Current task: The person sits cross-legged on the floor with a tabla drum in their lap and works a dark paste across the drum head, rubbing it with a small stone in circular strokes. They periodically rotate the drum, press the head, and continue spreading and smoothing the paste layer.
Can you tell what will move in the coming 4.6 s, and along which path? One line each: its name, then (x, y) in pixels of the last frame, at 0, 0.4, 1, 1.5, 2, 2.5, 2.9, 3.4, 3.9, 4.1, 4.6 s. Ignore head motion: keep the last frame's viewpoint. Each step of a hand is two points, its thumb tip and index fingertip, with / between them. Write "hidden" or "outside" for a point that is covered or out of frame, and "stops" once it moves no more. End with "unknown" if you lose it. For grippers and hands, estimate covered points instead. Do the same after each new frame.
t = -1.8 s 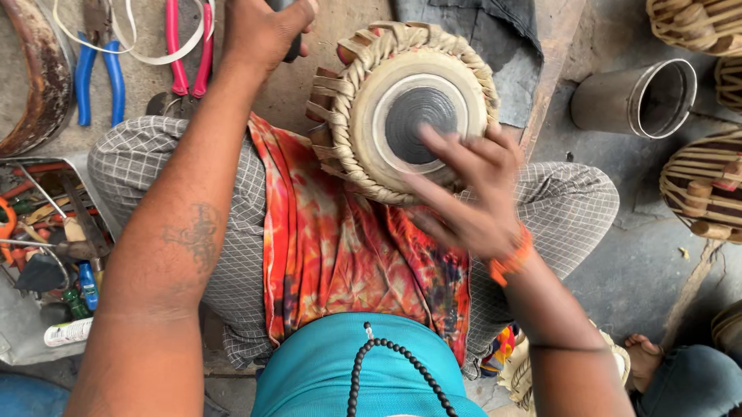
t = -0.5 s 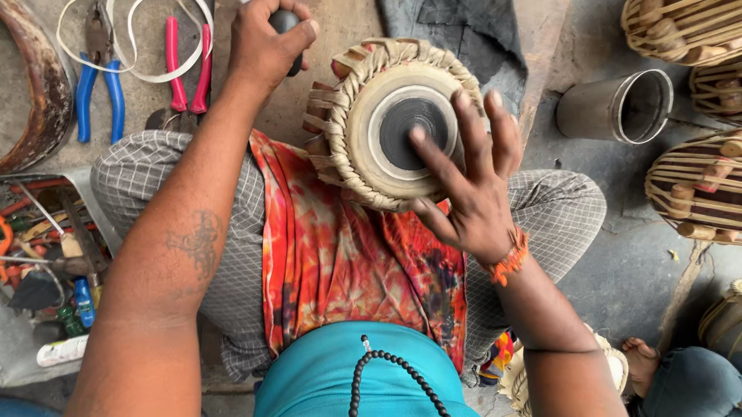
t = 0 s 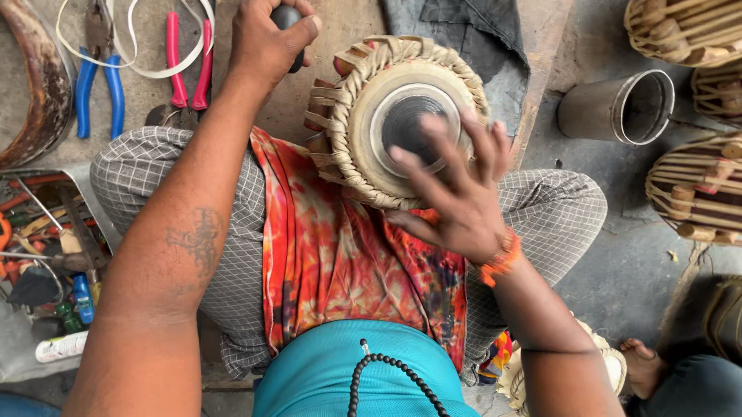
tabla drum with black center: (401, 123) (403, 122) (403, 122) (402, 123) (402, 122) (403, 123) (403, 122) (402, 120) (404, 117) (403, 110) (400, 102)
smooth black rubbing stone: (290, 37) (289, 40) (290, 39) (288, 39) (289, 46) (291, 48) (294, 47) (292, 77) (289, 61) (291, 68) (281, 85)
left hand: (314, 25)/(307, 21) (314, 25)/(305, 21) (315, 25)/(305, 21) (309, 16)/(303, 16) (305, 19)/(305, 23) (305, 15)/(304, 21) (305, 14)/(304, 23) (322, 61)/(331, 59) (314, 44)/(326, 38) (315, 56)/(335, 44) (313, 78)/(322, 68)
right hand: (404, 227)/(419, 155) (455, 219)/(468, 134) (426, 231)/(441, 151) (423, 215)/(432, 139) (432, 193)/(453, 115) (458, 194)/(478, 113) (422, 211)/(439, 134) (415, 200)/(424, 124) (419, 212)/(437, 142) (473, 204)/(483, 129) (458, 159)/(485, 89)

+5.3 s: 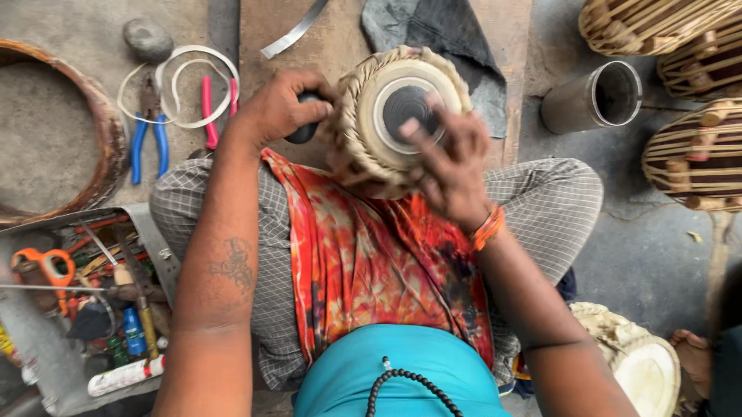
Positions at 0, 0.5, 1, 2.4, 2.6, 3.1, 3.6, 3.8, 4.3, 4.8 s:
smooth black rubbing stone: (301, 119) (291, 125) (294, 127) (291, 109) (292, 110) (308, 106) (310, 105) (310, 108) (302, 108) (300, 108)
left hand: (328, 117)/(332, 103) (318, 119)/(327, 100) (324, 125)/(329, 109) (319, 95)/(314, 87) (321, 93)/(315, 85) (338, 88)/(328, 84) (342, 88)/(331, 84) (339, 87)/(329, 82) (332, 90)/(322, 84) (330, 90)/(321, 85)
right hand: (414, 169)/(420, 118) (435, 178)/(451, 117) (409, 190)/(409, 146) (501, 185)/(498, 110) (417, 202)/(427, 148) (496, 192)/(494, 123) (457, 195)/(459, 135) (434, 211)/(433, 158) (418, 217)/(421, 151) (419, 225)/(428, 147)

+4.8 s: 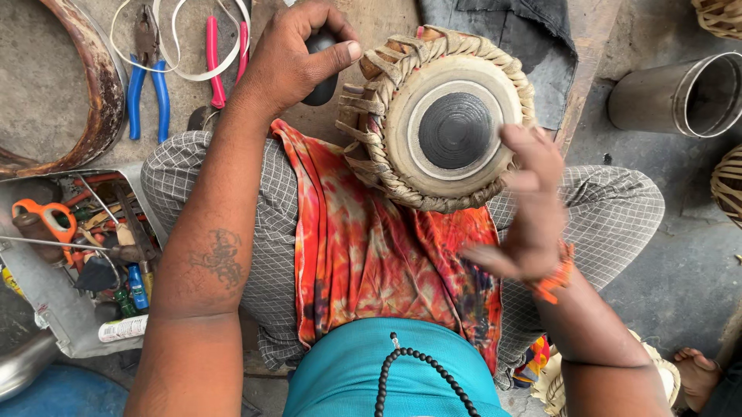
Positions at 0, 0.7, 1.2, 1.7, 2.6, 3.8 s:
smooth black rubbing stone: (320, 72) (322, 70) (320, 72) (320, 71) (307, 78) (437, 132)
left hand: (357, 53)/(347, 43) (358, 54)/(347, 44) (357, 51)/(346, 42) (356, 50)/(346, 42) (321, 25)/(328, 28) (444, 120)/(474, 93)
right hand: (440, 245)/(466, 160) (453, 217)/(464, 138) (482, 207)/(501, 122) (490, 215)/(511, 126) (474, 202)/(494, 110) (535, 51)/(552, 10)

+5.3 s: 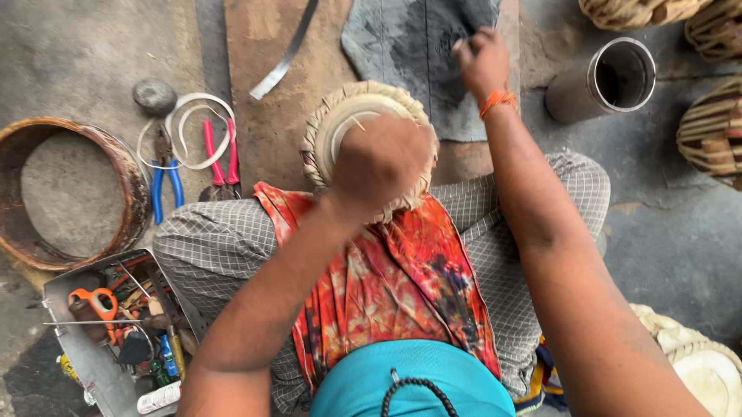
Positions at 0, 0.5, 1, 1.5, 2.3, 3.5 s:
smooth black rubbing stone: hidden (300, 113) hidden hidden (281, 111) (281, 111)
left hand: (391, 102)/(383, 108) (310, 84)/(304, 87) (328, 112)/(317, 91) (320, 63)/(317, 49) (404, 75)/(413, 63) (391, 84)/(395, 74)
right hand: (454, 33)/(464, 32) (440, 59)/(467, 14) (469, 32)/(467, 40) (497, 47)/(481, 54) (405, 199)/(393, 147) (503, 65)/(499, 39)

